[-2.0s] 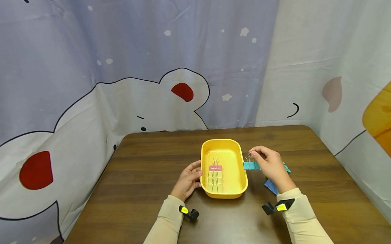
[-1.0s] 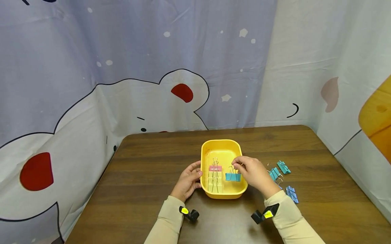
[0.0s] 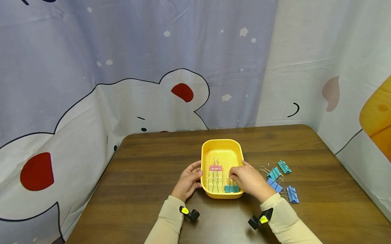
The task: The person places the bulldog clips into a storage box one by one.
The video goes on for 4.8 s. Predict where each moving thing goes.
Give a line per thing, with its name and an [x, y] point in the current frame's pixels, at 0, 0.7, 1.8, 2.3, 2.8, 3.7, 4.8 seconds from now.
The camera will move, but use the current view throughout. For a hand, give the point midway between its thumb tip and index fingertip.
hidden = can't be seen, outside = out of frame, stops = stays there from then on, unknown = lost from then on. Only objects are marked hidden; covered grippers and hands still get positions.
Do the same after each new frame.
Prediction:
right hand: [230, 177] [230, 173] [279, 157] [278, 164] [280, 160] [280, 163] [280, 167]

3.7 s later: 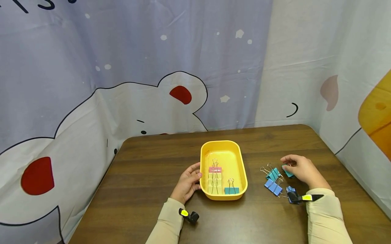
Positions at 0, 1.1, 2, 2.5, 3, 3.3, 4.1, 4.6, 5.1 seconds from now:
teal bulldog clip: [288, 171] [285, 173] [290, 170] [284, 157] [267, 152] [250, 155] [231, 174] [231, 181] [231, 183]
right hand: [280, 164] [279, 168] [285, 163] [285, 153] [269, 145] [250, 147] [228, 164] [226, 170] [226, 172]

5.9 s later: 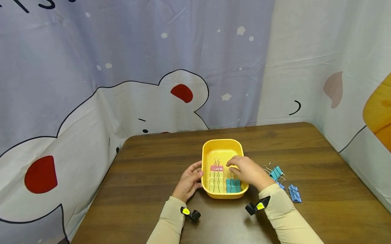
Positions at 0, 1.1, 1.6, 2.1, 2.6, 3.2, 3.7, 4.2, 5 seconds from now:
teal bulldog clip: [276, 173] [276, 173] [275, 172] [274, 164] [265, 158] [250, 158] [237, 162] [233, 169] [233, 174]
right hand: [228, 166] [268, 160] [268, 160] [272, 152] [267, 145] [251, 146] [237, 151] [231, 158] [230, 163]

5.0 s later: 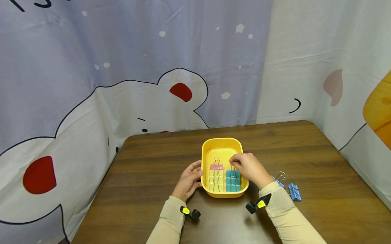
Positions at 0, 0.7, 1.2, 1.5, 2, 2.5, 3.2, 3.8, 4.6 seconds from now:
blue bulldog clip: [294, 192] [294, 192] [294, 192] [294, 192] [294, 192] [295, 194] [298, 197] [298, 192] [263, 163]
right hand: [230, 162] [230, 161] [243, 152] [268, 151] [288, 171] [285, 185] [288, 185] [289, 179] [256, 152]

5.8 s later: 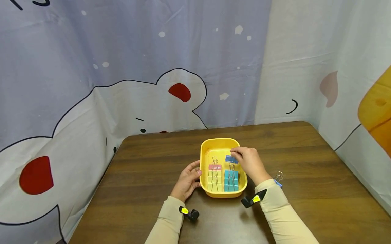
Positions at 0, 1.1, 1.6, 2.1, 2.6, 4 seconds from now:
blue bulldog clip: [232, 159] [231, 167] stops
blue bulldog clip: [278, 184] [278, 184] [278, 184] [278, 184] [278, 184] [271, 177]
right hand: [230, 152] [229, 157] [228, 157] [230, 156] [251, 148] [273, 164]

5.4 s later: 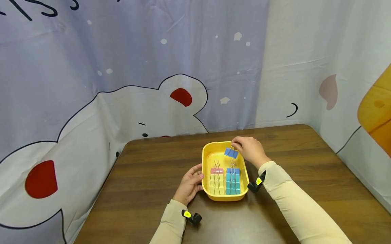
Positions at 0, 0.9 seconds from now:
blue bulldog clip: [231, 153] [233, 163]
right hand: [231, 144] [231, 153]

